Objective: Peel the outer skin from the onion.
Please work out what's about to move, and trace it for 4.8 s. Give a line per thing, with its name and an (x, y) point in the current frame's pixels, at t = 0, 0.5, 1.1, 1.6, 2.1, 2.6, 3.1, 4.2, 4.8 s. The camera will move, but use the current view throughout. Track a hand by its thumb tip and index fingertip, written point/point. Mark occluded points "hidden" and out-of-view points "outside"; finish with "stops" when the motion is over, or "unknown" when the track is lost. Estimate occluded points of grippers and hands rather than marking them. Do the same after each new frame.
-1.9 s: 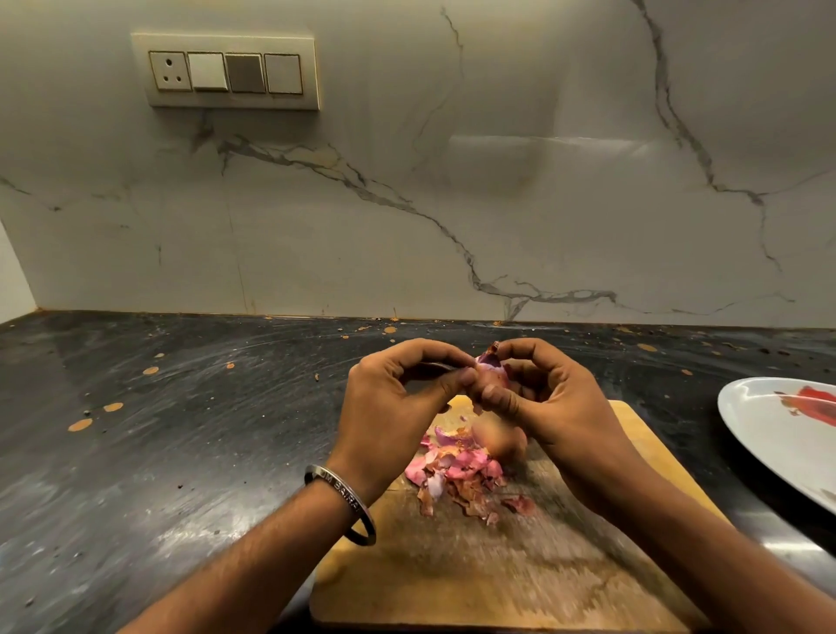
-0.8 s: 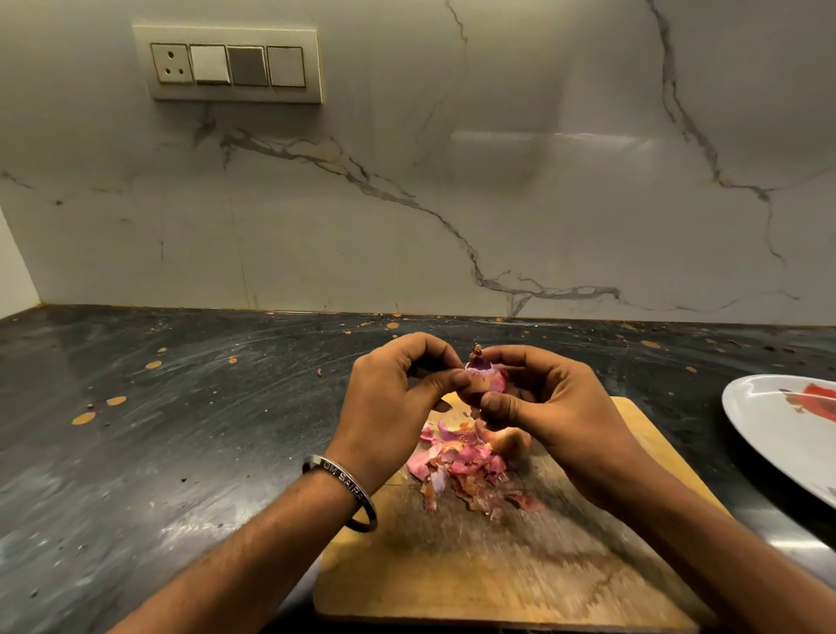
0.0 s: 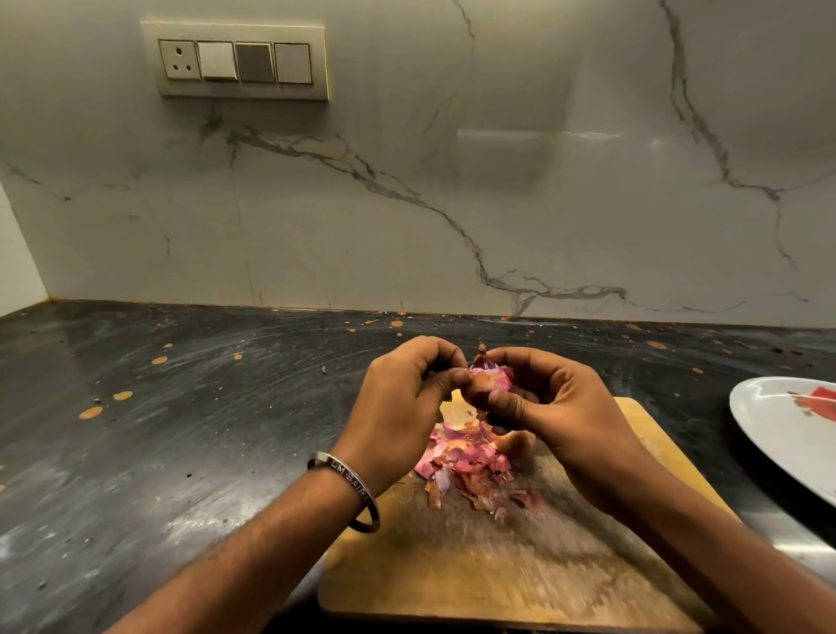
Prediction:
small red onion: (489, 380) (500, 371) (506, 367) (498, 366) (519, 356) (505, 356) (494, 368) stops
left hand: (453, 373)/(467, 375) (464, 372)/(473, 383) (483, 386)/(485, 356) (463, 367)/(471, 364) (469, 387)/(480, 391) (469, 372)/(473, 369) (468, 376)/(473, 358) (469, 378)/(461, 383) (482, 375)/(478, 335)
right hand: (488, 403)/(483, 360) (484, 404)/(487, 357) (494, 395)/(490, 351) (495, 379)/(483, 348) (521, 357)/(506, 338) (528, 348)/(495, 332) (489, 397)/(495, 350) (496, 380)/(491, 342) (510, 370)/(496, 352)

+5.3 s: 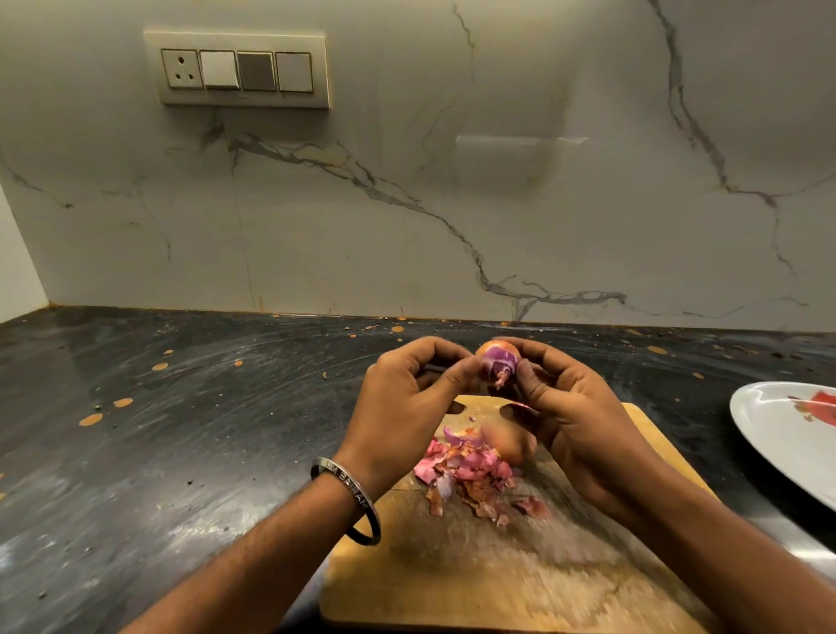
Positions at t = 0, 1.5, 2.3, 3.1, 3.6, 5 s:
small red onion: (498, 361) (498, 389) (487, 390) (489, 379) (480, 391) (493, 381)
left hand: (478, 373)/(473, 361) (471, 386)/(486, 370) (458, 372)/(469, 371) (460, 359)/(478, 370) (451, 372)/(462, 371) (476, 393)/(484, 378)
right hand: (517, 370)/(495, 347) (507, 369)/(485, 373) (495, 381)/(485, 371) (506, 377)/(489, 357) (481, 400)/(480, 367) (492, 412)/(495, 366)

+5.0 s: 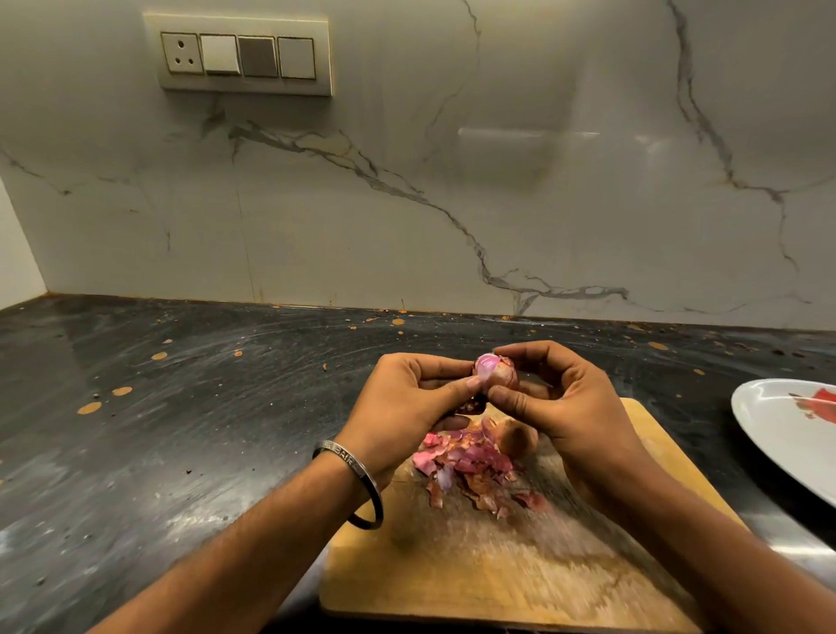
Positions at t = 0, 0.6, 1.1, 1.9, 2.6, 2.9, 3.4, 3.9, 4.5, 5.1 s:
left hand: (478, 386)/(486, 370) (468, 377)/(479, 367) (455, 370)/(468, 369) (469, 377)/(467, 373) (468, 370)/(470, 359) (447, 365)/(472, 372) (484, 381)/(486, 369) (468, 375)/(478, 363) (455, 366)/(468, 366) (458, 369)/(460, 392)
right hand: (494, 404)/(497, 358) (494, 406)/(499, 361) (501, 384)/(486, 346) (487, 390)/(486, 361) (515, 366)/(495, 345) (525, 352)/(495, 338) (500, 379)/(493, 357) (497, 382)/(495, 356) (500, 379)/(488, 353) (519, 367)/(498, 350)

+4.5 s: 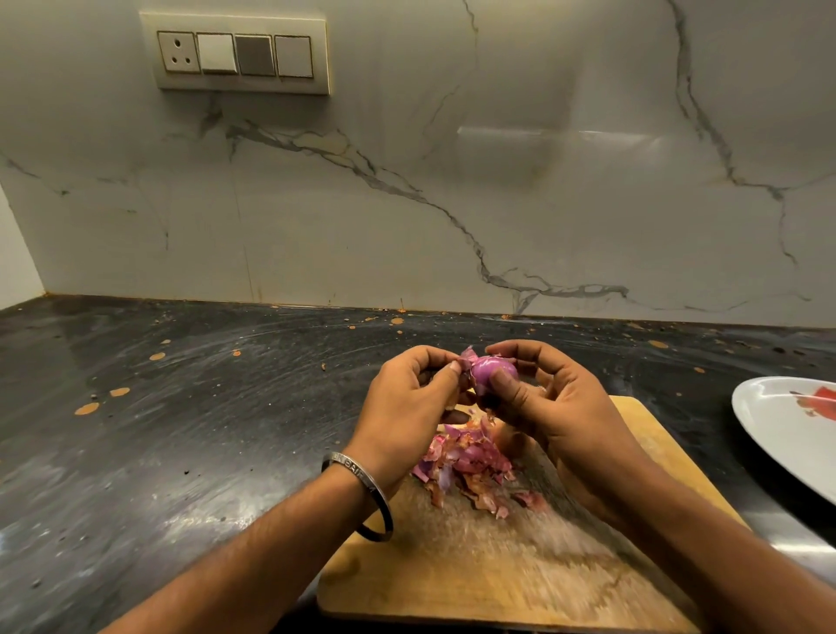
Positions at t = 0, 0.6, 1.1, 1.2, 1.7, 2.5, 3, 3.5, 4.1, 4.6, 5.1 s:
left hand: (454, 365)/(467, 365) (456, 368)/(459, 391) (475, 378)/(478, 367) (470, 381)/(479, 368) (468, 375)/(476, 366) (467, 368)/(472, 365) (455, 351)/(469, 352) (460, 372)/(465, 365) (447, 352)/(470, 383) (485, 370)/(480, 354) (480, 377)/(488, 364)
right hand: (498, 378)/(487, 352) (518, 366)/(497, 348) (497, 390)/(492, 356) (495, 393)/(492, 358) (481, 397)/(490, 363) (485, 392)/(492, 353) (508, 373)/(491, 347) (489, 380)/(484, 352) (523, 355)/(498, 345) (511, 362)/(499, 348) (482, 404)/(500, 364)

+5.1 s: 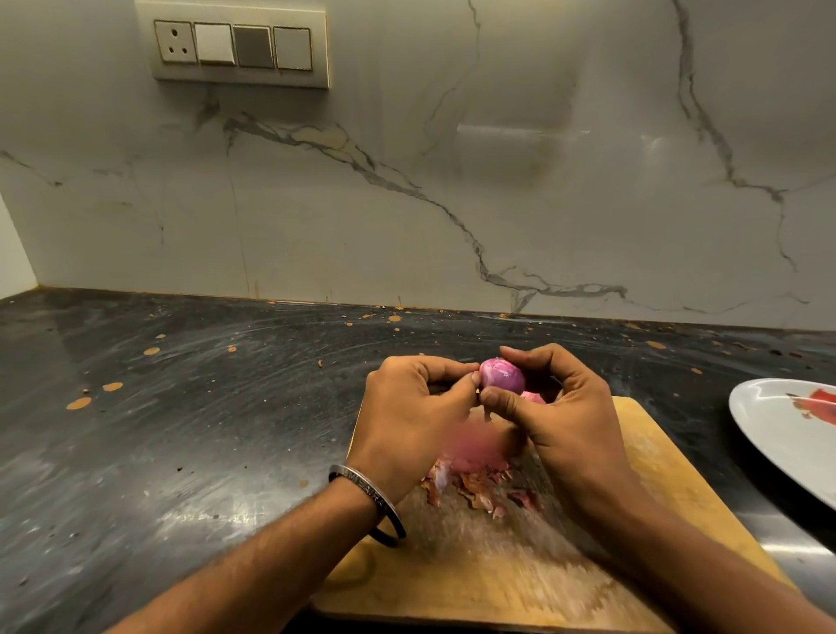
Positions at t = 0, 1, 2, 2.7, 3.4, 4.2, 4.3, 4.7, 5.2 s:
left hand: (478, 376)/(487, 363) (451, 362)/(460, 355) (478, 372)/(480, 354) (476, 370)/(483, 353) (458, 357)/(463, 353) (482, 372)/(483, 355) (473, 368)/(476, 357) (446, 354)/(457, 355) (484, 376)/(488, 350)
right hand: (480, 403)/(498, 362) (495, 375)/(490, 343) (505, 370)/(497, 356) (499, 371)/(498, 362) (498, 377)/(491, 352) (511, 373)/(504, 343) (510, 373)/(504, 344) (495, 387)/(508, 332) (494, 394)/(511, 329)

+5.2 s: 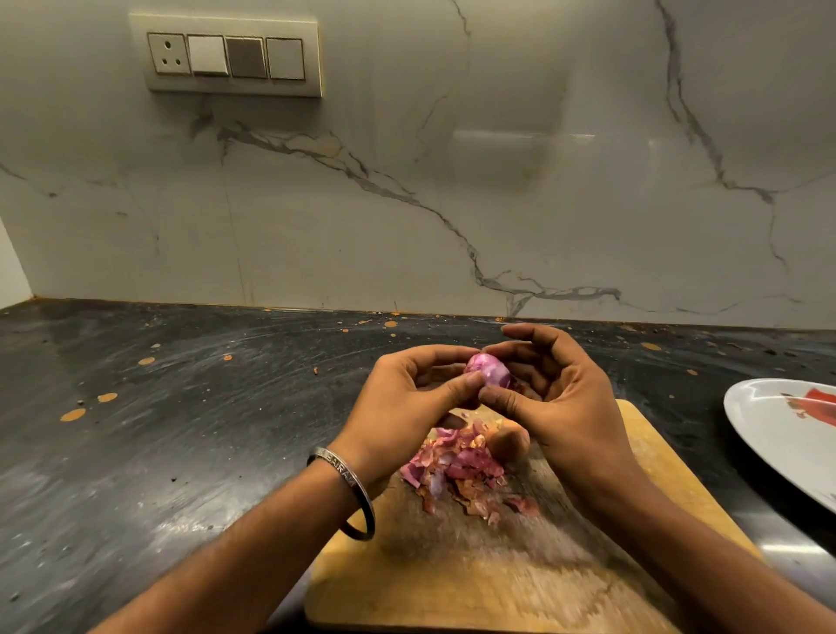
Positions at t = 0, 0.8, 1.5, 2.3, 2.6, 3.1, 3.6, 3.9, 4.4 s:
left hand: (477, 382)/(481, 355) (470, 384)/(463, 370) (471, 380)/(461, 368) (475, 385)/(469, 347) (468, 378)/(465, 362) (452, 368)/(462, 366) (455, 388)/(469, 393) (462, 379)/(465, 363) (476, 383)/(472, 359)
right hand: (486, 400)/(503, 334) (489, 389)/(475, 354) (494, 374)/(475, 345) (496, 369)/(468, 364) (500, 370)/(465, 364) (486, 390)/(472, 353) (484, 401)/(492, 342) (481, 407)/(490, 347) (472, 412)/(483, 351)

